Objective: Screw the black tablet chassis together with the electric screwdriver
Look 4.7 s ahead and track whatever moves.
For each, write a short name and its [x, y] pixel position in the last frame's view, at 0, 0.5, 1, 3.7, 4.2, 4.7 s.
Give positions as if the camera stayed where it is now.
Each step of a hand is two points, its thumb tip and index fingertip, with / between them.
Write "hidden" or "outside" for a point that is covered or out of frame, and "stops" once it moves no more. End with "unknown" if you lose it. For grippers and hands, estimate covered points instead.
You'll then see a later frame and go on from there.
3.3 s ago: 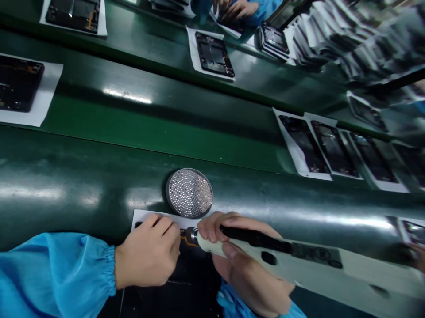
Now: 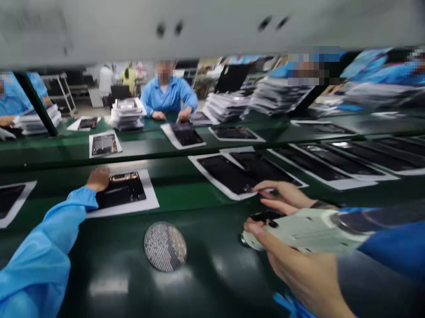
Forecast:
white electric screwdriver: [309, 231] [229, 242] [238, 251] hidden hidden hidden
black tablet chassis on white sheet: [118, 192] [107, 199] stops
black tablet chassis on white sheet: [228, 175] [228, 175] [228, 175] hidden [243, 239] [176, 287]
left hand: [121, 180]/[119, 176] outside/[159, 313] outside unknown
right hand: [248, 227]/[262, 206] [198, 239]/[200, 226] [203, 250]/[201, 239] unknown

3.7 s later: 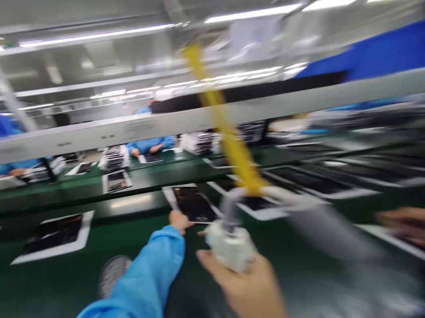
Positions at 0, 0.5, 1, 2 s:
black tablet chassis on white sheet: hidden [161, 276] outside outside

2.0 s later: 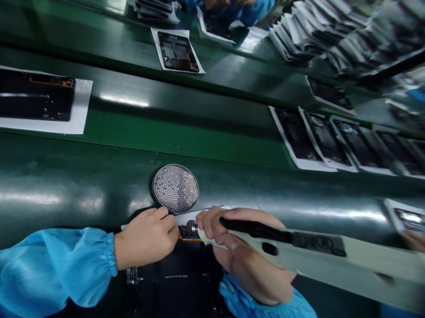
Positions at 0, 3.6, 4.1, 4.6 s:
white electric screwdriver: [312, 256] hidden hidden [354, 235]
left hand: [176, 232]/[170, 235] [164, 226]/[165, 230] [115, 124]/[111, 125] [88, 130]/[98, 125]

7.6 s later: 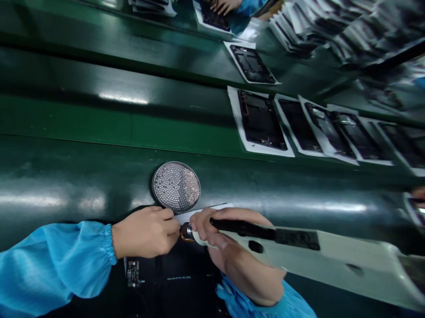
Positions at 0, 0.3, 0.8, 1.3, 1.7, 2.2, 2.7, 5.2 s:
white electric screwdriver: [296, 251] [291, 253] [280, 250] [282, 252] [282, 251] [280, 252] [282, 251] [404, 228]
black tablet chassis on white sheet: [175, 276] [175, 276] [175, 276] [175, 276] [175, 276] [175, 276] [175, 276] [62, 112]
left hand: [178, 237]/[169, 236] [179, 235]/[168, 236] [165, 246]/[163, 233] [170, 270]/[172, 247] [176, 276]/[173, 250] [176, 275]/[173, 247] [181, 258]/[176, 227] [138, 119]/[135, 111]
right hand: [212, 230]/[220, 220] [208, 230]/[213, 222] [204, 223]/[215, 214] [205, 228]/[214, 220] [198, 225]/[210, 222] [194, 223]/[206, 217] [210, 232]/[219, 217] [342, 193]/[351, 183]

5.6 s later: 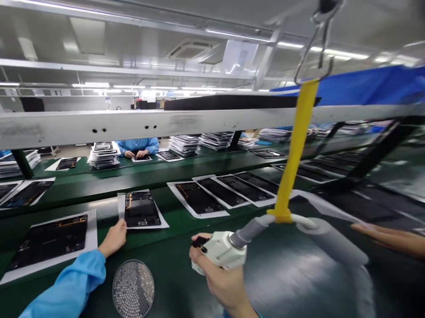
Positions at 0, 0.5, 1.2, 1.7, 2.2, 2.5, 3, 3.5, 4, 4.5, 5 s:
white electric screwdriver: [221, 251] [205, 253] [181, 256] [183, 256] [194, 258] [228, 289] [245, 294] [247, 296] [241, 295] [242, 289] [214, 255]
black tablet chassis on white sheet: [141, 209] [165, 224] outside stops
left hand: [134, 229]/[132, 226] [157, 226]/[157, 228] outside outside outside outside outside outside outside outside outside

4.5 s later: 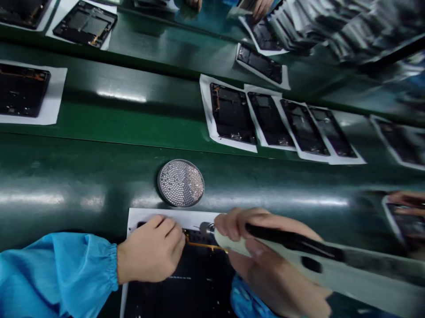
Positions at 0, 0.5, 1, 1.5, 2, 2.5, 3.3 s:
white electric screwdriver: [332, 269] [285, 197] [285, 197] [286, 198] [289, 265] [282, 264] [354, 280]
left hand: [181, 247]/[183, 234] [184, 248]/[184, 233] [184, 253]/[186, 237] [184, 252]/[185, 237] [183, 247]/[179, 241] [184, 250]/[179, 243] [182, 248]/[180, 238]
right hand: [236, 231]/[249, 222] [215, 190]/[224, 180] [215, 189]/[223, 180] [221, 191]/[230, 180] [217, 239]/[221, 225] [214, 238]/[218, 225] [367, 284]/[302, 228]

